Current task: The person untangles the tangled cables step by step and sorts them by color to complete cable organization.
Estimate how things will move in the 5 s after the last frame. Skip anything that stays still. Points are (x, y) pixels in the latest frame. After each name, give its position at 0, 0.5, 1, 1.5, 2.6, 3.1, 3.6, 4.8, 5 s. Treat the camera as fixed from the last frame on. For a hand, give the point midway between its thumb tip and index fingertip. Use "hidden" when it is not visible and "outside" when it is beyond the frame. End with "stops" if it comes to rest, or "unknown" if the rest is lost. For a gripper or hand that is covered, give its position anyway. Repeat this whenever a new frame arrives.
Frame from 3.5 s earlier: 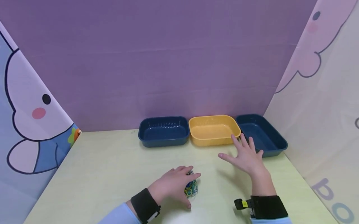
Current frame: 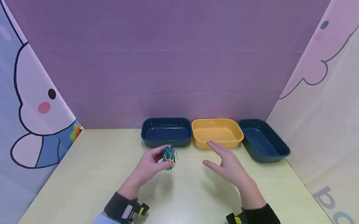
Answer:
tangled bundle of colored cables: (169, 157) (177, 163) (179, 167) (178, 167) (171, 160) (169, 159) (166, 156) (139, 140) hidden
thin green cable: hidden hidden hidden hidden (187, 164) (188, 162) (190, 158) (224, 137) hidden
left hand: (171, 152) (178, 159) (181, 162) (181, 162) (174, 155) (171, 153) (168, 150) (141, 135) unknown
right hand: (203, 150) (189, 158) (185, 163) (186, 165) (193, 160) (196, 158) (201, 155) (232, 140) unknown

